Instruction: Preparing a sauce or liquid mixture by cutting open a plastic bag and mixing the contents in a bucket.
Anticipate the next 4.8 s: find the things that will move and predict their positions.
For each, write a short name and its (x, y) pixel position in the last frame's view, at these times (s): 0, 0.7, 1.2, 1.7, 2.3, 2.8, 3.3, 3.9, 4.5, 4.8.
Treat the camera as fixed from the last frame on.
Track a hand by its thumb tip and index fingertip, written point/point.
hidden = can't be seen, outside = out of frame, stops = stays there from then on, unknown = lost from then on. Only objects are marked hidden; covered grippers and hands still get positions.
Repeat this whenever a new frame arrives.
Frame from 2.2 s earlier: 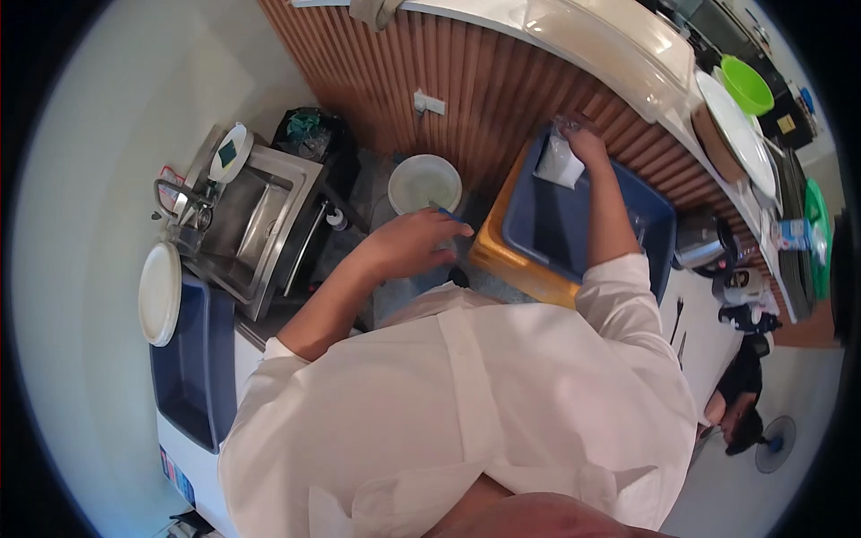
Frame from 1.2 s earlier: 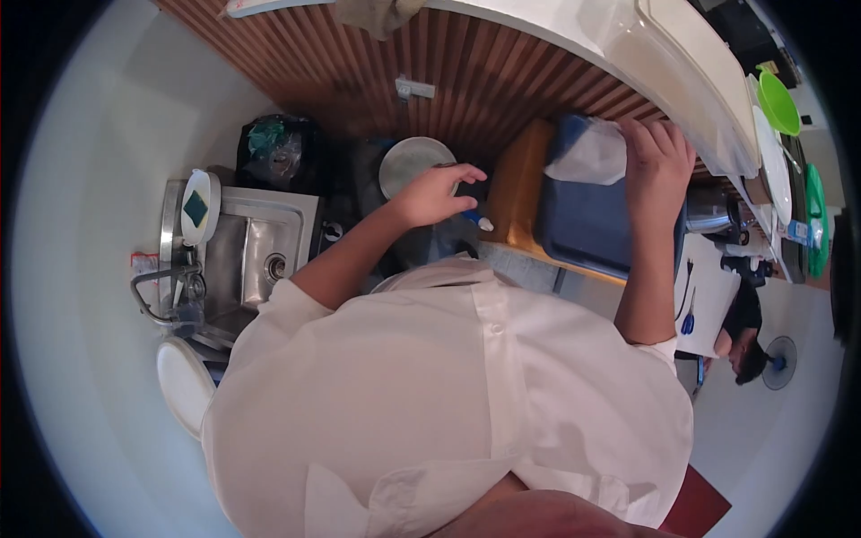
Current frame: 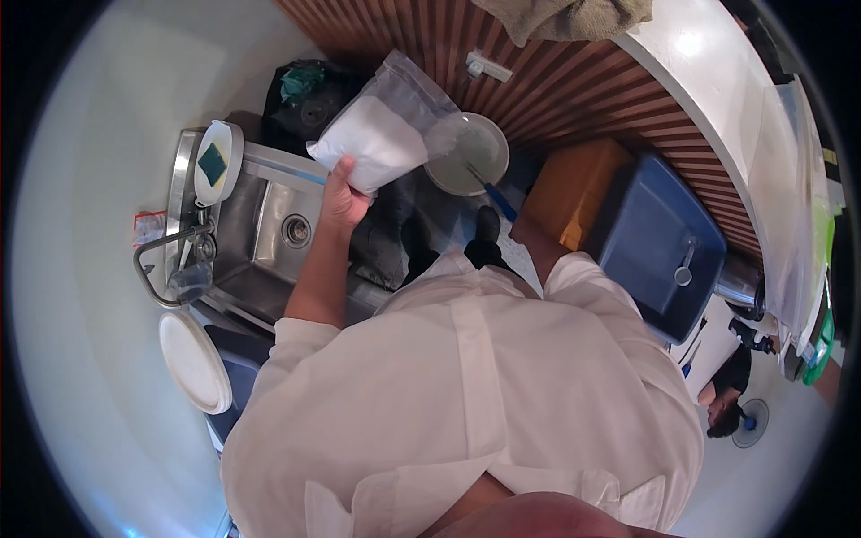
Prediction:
clear plastic bag of white powder: (386, 125) (388, 119) (374, 106) (377, 107) (397, 111) (396, 106) (389, 104) (386, 102) (397, 100) (400, 102)
blue-handled stirring utensil: (492, 194) (484, 183) (503, 160) (476, 183) (500, 176) (477, 180) (494, 173) (471, 171) (492, 170) (490, 174)
left hand: (348, 158)/(356, 136) (352, 147)/(359, 127) (340, 140)/(339, 120) (347, 139)/(340, 119) (366, 137)/(355, 115) (366, 132)/(355, 111) (361, 132)/(353, 110) (353, 131)/(340, 108) (368, 125)/(352, 101) (371, 124)/(358, 100)
right hand: (509, 232)/(518, 224) (493, 202)/(497, 208) (521, 181)/(526, 171) (501, 200)/(502, 198) (515, 189)/(517, 188) (497, 189)/(497, 191) (504, 184)/(507, 183) (488, 183)/(490, 181) (506, 176)/(509, 176) (497, 167)/(499, 168)

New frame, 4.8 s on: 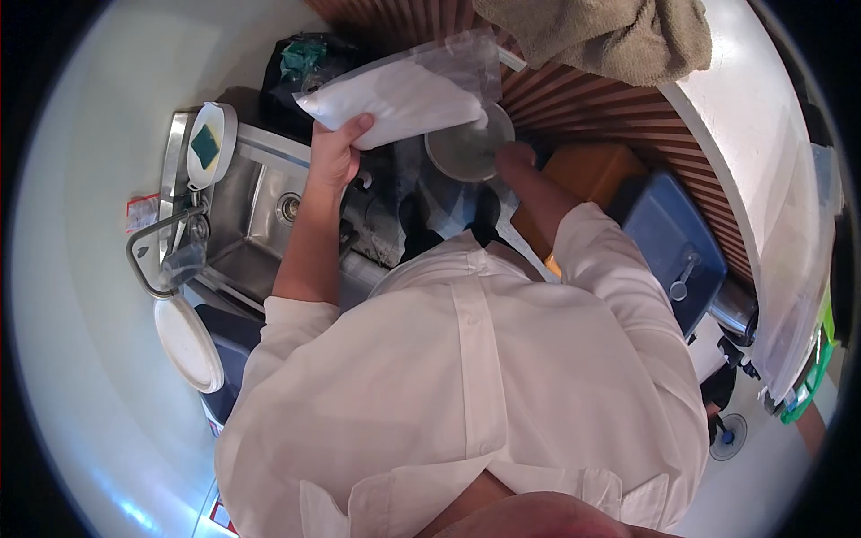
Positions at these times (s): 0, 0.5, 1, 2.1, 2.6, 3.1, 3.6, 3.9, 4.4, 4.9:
blue-handled stirring utensil: (496, 165) (492, 172) (503, 177) (494, 152) (495, 175) (484, 150) (495, 171) (499, 153) (493, 179) (482, 156)
right hand: (505, 159)/(506, 160) (499, 186)/(503, 185) (504, 179)/(502, 184) (499, 170)/(500, 175) (501, 185)/(504, 185) (490, 168)/(492, 169) (499, 183)/(503, 181) (502, 174)/(505, 170) (503, 189)/(503, 185) (493, 175)/(495, 172)

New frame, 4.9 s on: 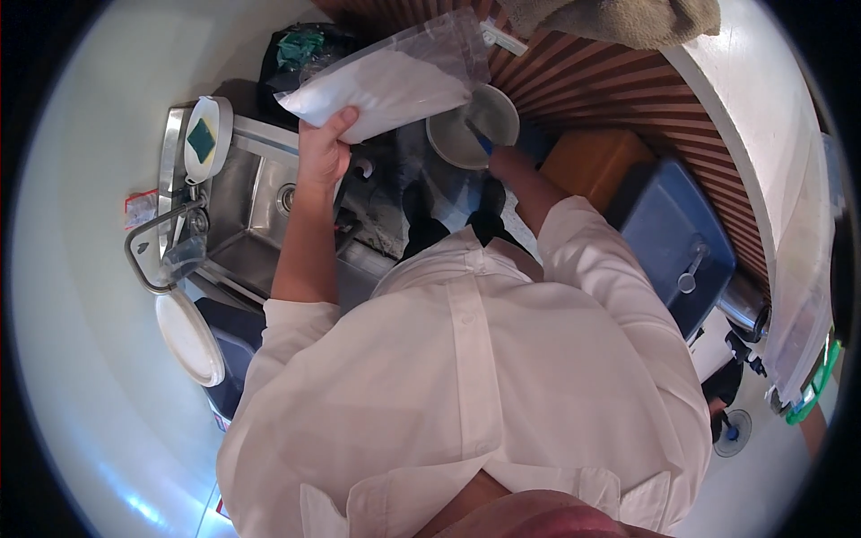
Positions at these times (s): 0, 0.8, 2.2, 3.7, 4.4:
blue-handled stirring utensil: (484, 143) (500, 140) (497, 161) (478, 146) (486, 142)
right hand: (496, 162)/(498, 159) (505, 160)/(506, 156) (508, 175)/(511, 171) (487, 163)/(491, 160) (493, 162)/(495, 160)

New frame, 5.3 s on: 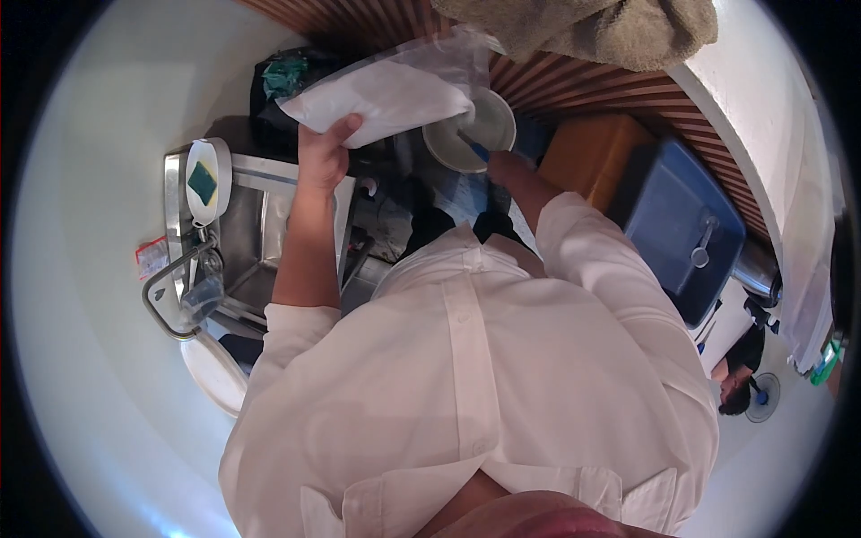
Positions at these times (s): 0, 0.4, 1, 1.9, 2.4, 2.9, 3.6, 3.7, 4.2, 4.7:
blue-handled stirring utensil: (479, 149) (501, 149) (491, 163) (500, 161) (481, 139) (507, 153) (488, 162) (496, 156) (480, 145) (506, 158)
right hand: (494, 173)/(495, 169) (511, 160)/(514, 161) (503, 177)/(503, 174) (512, 170)/(514, 165) (493, 158)/(497, 158) (515, 164)/(517, 162) (497, 174)/(501, 169) (504, 173)/(508, 167) (494, 167)/(496, 164) (516, 168)/(517, 165)

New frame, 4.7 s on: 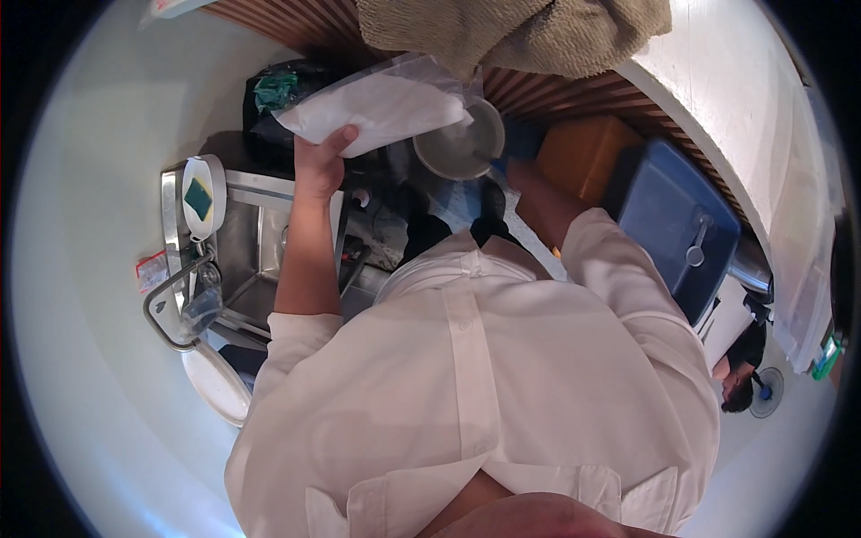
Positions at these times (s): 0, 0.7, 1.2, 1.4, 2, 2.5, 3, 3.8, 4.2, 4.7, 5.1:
blue-handled stirring utensil: (496, 163) (473, 167) (486, 145) (469, 157) (485, 150) (484, 172) (479, 145) (482, 148) (480, 171) (488, 143) (475, 162)
right hand: (507, 173)/(508, 169) (486, 174)/(487, 171) (495, 164)/(497, 161) (483, 172)/(486, 170) (494, 167)/(497, 167) (497, 184)/(498, 181) (487, 163)/(490, 162) (490, 166)/(493, 164) (489, 181)/(491, 178) (493, 159)/(495, 158) (489, 175)/(490, 174)

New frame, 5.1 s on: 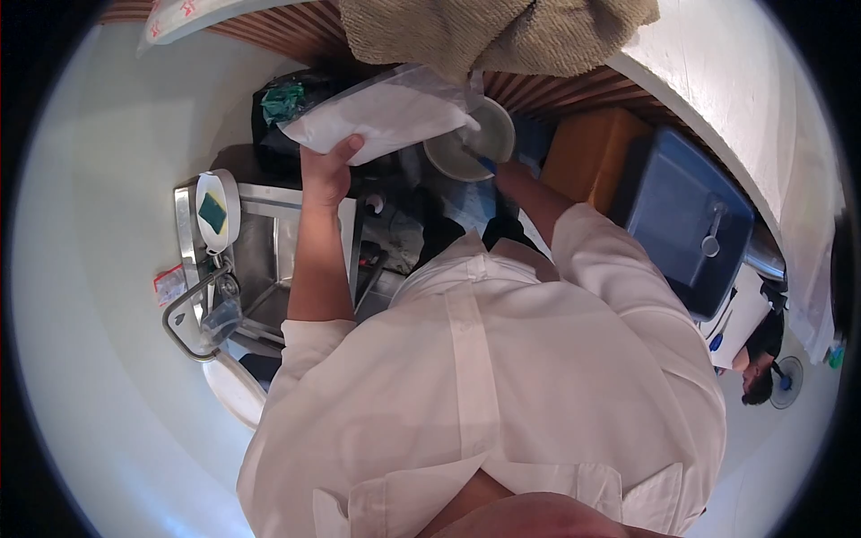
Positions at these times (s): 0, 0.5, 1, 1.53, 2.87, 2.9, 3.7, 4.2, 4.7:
clear plastic bag of white powder: (383, 114) (377, 115) (374, 114) (377, 114) (364, 120) stops
blue-handled stirring utensil: (486, 163) (486, 151) (504, 170) (481, 157) (501, 165) (502, 164) (493, 169) (487, 151) (505, 167)
left hand: (361, 138)/(342, 106) (354, 137)/(335, 103) (352, 136)/(333, 103) (354, 137)/(336, 104) (345, 145)/(321, 114) stops

